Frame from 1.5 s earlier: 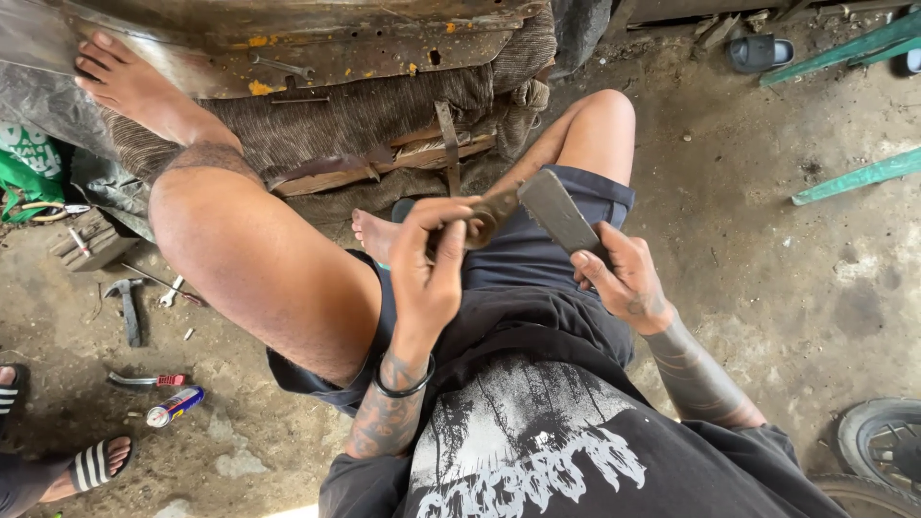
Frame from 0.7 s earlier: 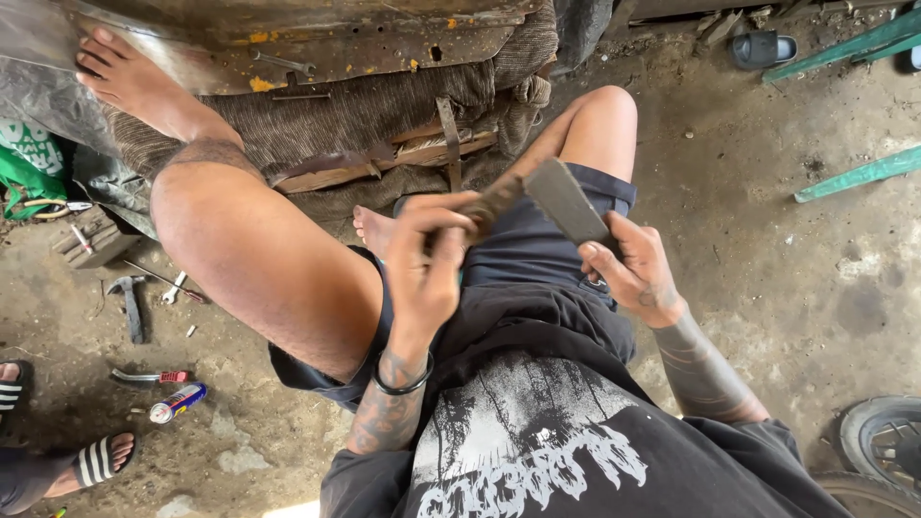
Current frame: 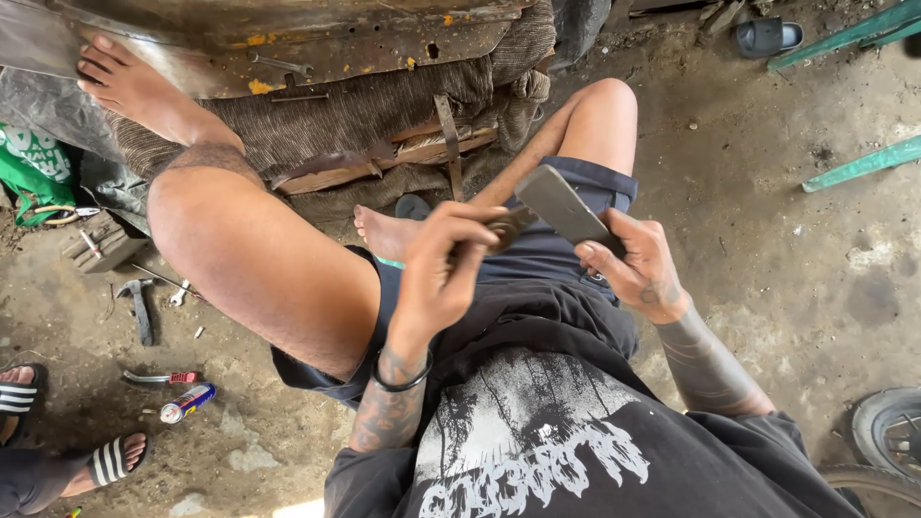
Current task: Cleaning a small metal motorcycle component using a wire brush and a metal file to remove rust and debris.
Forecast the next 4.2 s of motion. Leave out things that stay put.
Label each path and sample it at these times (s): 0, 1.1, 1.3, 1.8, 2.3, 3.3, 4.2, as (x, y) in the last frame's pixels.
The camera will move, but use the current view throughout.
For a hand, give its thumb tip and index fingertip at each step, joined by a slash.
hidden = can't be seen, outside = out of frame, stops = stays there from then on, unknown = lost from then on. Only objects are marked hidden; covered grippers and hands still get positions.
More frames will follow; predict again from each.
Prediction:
oval metal flange with holes: (504, 230) (513, 223) (500, 214) (532, 219) (533, 226) (479, 218) (475, 213)
flat gray file block: (566, 211) (575, 201) (573, 191) (572, 189) (563, 201) (570, 209) (552, 203)
left hand: (480, 230)/(488, 240) (492, 229)/(499, 239) (478, 220)/(487, 233) (507, 232)/(520, 243) (510, 233)/(517, 252) (456, 217)/(454, 247) (449, 218)/(440, 251)
right hand: (582, 245)/(587, 249) (591, 233)/(596, 239) (588, 224)/(594, 231) (586, 222)/(591, 230) (586, 229)/(591, 235) (596, 235)/(599, 241) (581, 227)/(587, 236)

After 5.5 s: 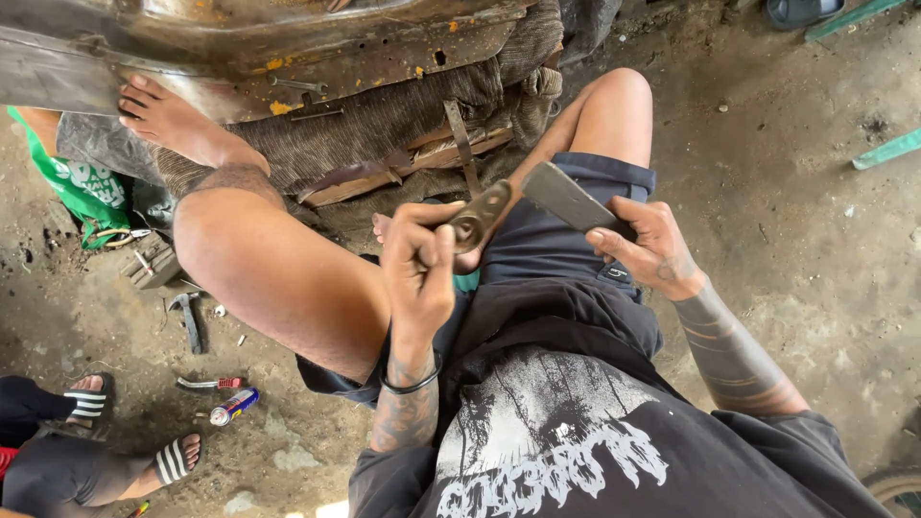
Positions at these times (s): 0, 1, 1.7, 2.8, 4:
oval metal flange with holes: (472, 226) (459, 227) (464, 212) (489, 215) (472, 207)
flat gray file block: (573, 203) (580, 207) (580, 192) (588, 205) (527, 208)
left hand: (450, 229)/(438, 266) (429, 227)/(418, 267) (433, 215)/(422, 228) (461, 217)/(455, 207) (457, 211)/(454, 180)
right hand: (589, 231)/(596, 238) (608, 234)/(615, 237) (595, 231)/(597, 243) (605, 241)/(613, 227) (545, 245)/(543, 252)

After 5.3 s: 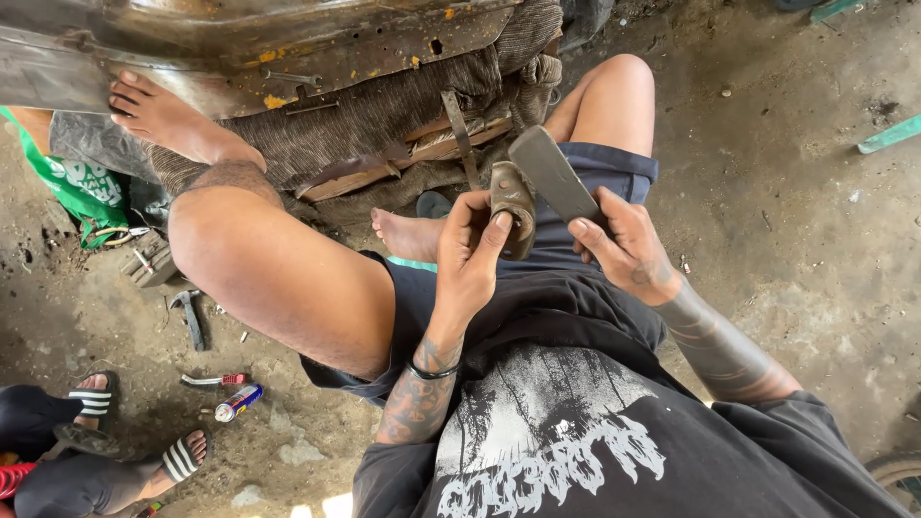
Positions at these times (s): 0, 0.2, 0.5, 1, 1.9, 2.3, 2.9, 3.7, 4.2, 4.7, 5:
oval metal flange with holes: (512, 211) (472, 192) (503, 215) (479, 198) (487, 204) (486, 218) (488, 221) (481, 215) (495, 224) (477, 227) (490, 225)
flat gray file block: (555, 178) (532, 209) (539, 193) (532, 203) (530, 198) (520, 200) (532, 209) (533, 210) (535, 200) (524, 220) (532, 212)
left hand: (499, 213)/(502, 201) (470, 203)/(476, 195) (493, 205)/(498, 199) (472, 207)/(475, 197) (484, 209)/(486, 202) (480, 211)/(482, 201) (494, 212)/(496, 198) (497, 212)/(498, 195) (516, 223)/(520, 215) (496, 229)/(486, 203) (508, 228)/(501, 212)
right hand: (574, 225)/(576, 232) (567, 241)/(569, 243) (565, 236)/(568, 241) (560, 241)/(564, 247) (555, 240)/(557, 247) (553, 241)/(555, 246) (555, 247)/(557, 252) (553, 247)/(552, 252) (562, 241)/(562, 247) stops

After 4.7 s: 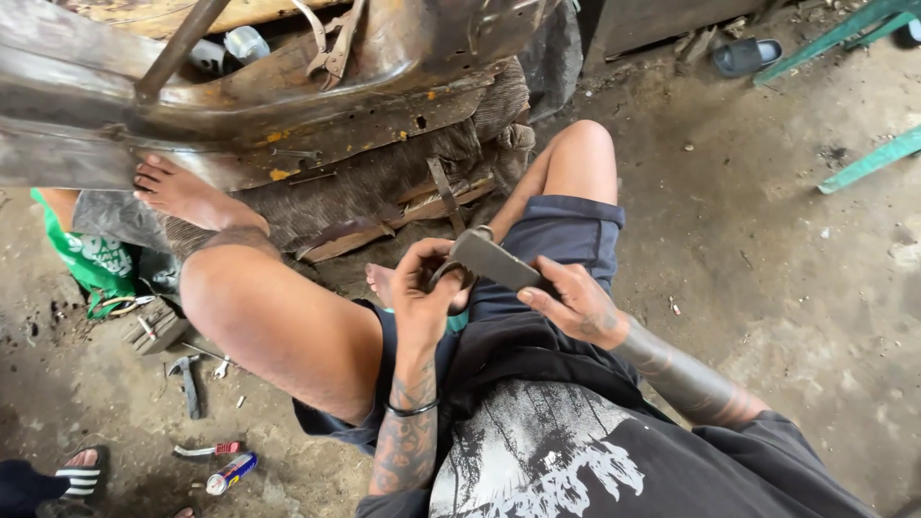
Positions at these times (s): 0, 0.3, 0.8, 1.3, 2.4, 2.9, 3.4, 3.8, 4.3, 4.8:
oval metal flange with holes: (452, 269) (463, 267) (442, 263) (451, 262) (452, 256) (448, 256) (421, 238) (432, 243) (428, 246) (441, 252)
flat gray file block: (497, 263) (503, 255) (506, 266) (516, 261) (508, 246) (495, 242) (537, 229) (515, 234) (512, 238) (527, 225)
left hand: (469, 270)/(459, 248) (479, 269)/(472, 255) (471, 261)/(440, 241) (481, 260)/(456, 245) (469, 253)/(441, 223) (466, 247)/(449, 231) (413, 241)/(398, 236) (428, 241)/(412, 236) (427, 245)/(412, 240) (440, 252)/(422, 246)
right hand: (528, 288)/(530, 286) (531, 284)/(532, 282) (535, 287)/(532, 288) (533, 289)/(534, 289) (529, 279)/(538, 291) (515, 276)/(526, 287) (550, 263)/(558, 273) (537, 262)/(543, 270) (536, 264)/(543, 269) (546, 255)/(552, 263)

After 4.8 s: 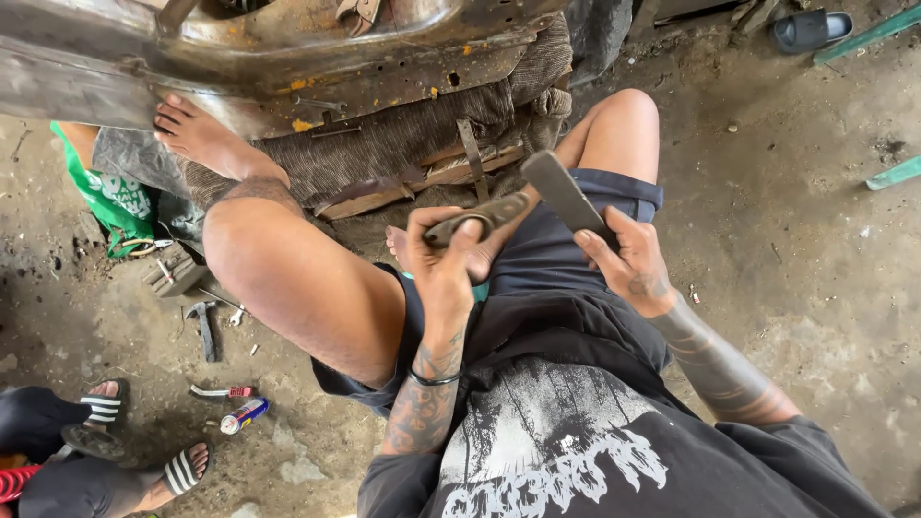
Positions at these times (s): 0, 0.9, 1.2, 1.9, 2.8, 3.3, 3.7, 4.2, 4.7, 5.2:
oval metal flange with holes: (476, 222) (478, 216) (514, 230) (516, 228) (504, 230) (498, 240) (506, 231) stops
flat gray file block: (567, 199) (564, 214) (579, 205) (575, 198) (569, 225) (550, 228) (581, 187) (576, 211) (543, 249) (577, 196)
left hand: (475, 221)/(456, 213) (488, 218)/(474, 208) (516, 229)/(502, 213) (513, 224)/(498, 213) (501, 224)/(502, 208) (497, 224)/(499, 210) (497, 222)/(499, 208) (492, 219)/(495, 203) (489, 218)/(497, 197) (490, 216)/(497, 195)
right hand: (584, 233)/(589, 242) (582, 246)/(587, 253) (589, 241)/(593, 249) (589, 236)/(590, 243) (585, 260)/(591, 266) (581, 255)/(587, 261) (597, 231)/(598, 244) (588, 248)/(589, 260) (572, 268)/(581, 272) (587, 244)/(590, 255)

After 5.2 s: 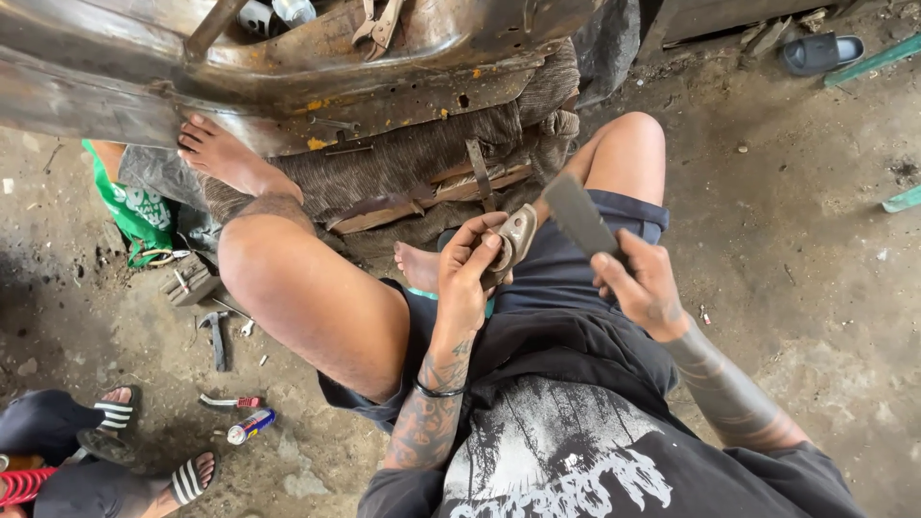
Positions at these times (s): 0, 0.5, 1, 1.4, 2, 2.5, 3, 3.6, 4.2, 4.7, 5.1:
oval metal flange with holes: (508, 246) (509, 250) (512, 247) (507, 247) (510, 245) (509, 248) (511, 251) (514, 247) (515, 254) (520, 256) (520, 264)
flat gray file block: (581, 219) (558, 257) (592, 219) (574, 238) (587, 204) (563, 257) (581, 217) (554, 270) (599, 219) (558, 265) (574, 247)
left hand: (495, 237)/(503, 217) (498, 239)/(507, 218) (498, 239)/(506, 218) (496, 239)/(504, 217) (496, 240)/(505, 220) (497, 241)/(506, 221) (499, 242)/(508, 222) (501, 243)/(511, 225) (501, 245)/(510, 225) (507, 250)/(517, 233) (509, 250)/(518, 233)
right hand: (591, 265)/(595, 276) (589, 279)/(595, 284) (601, 262)/(607, 273) (591, 275)/(599, 282) (602, 252)/(609, 265) (587, 284)/(593, 282) (597, 255)/(602, 262) (583, 288)/(593, 281) (609, 256)/(616, 266) (587, 284)/(601, 283) (599, 271)/(608, 278)

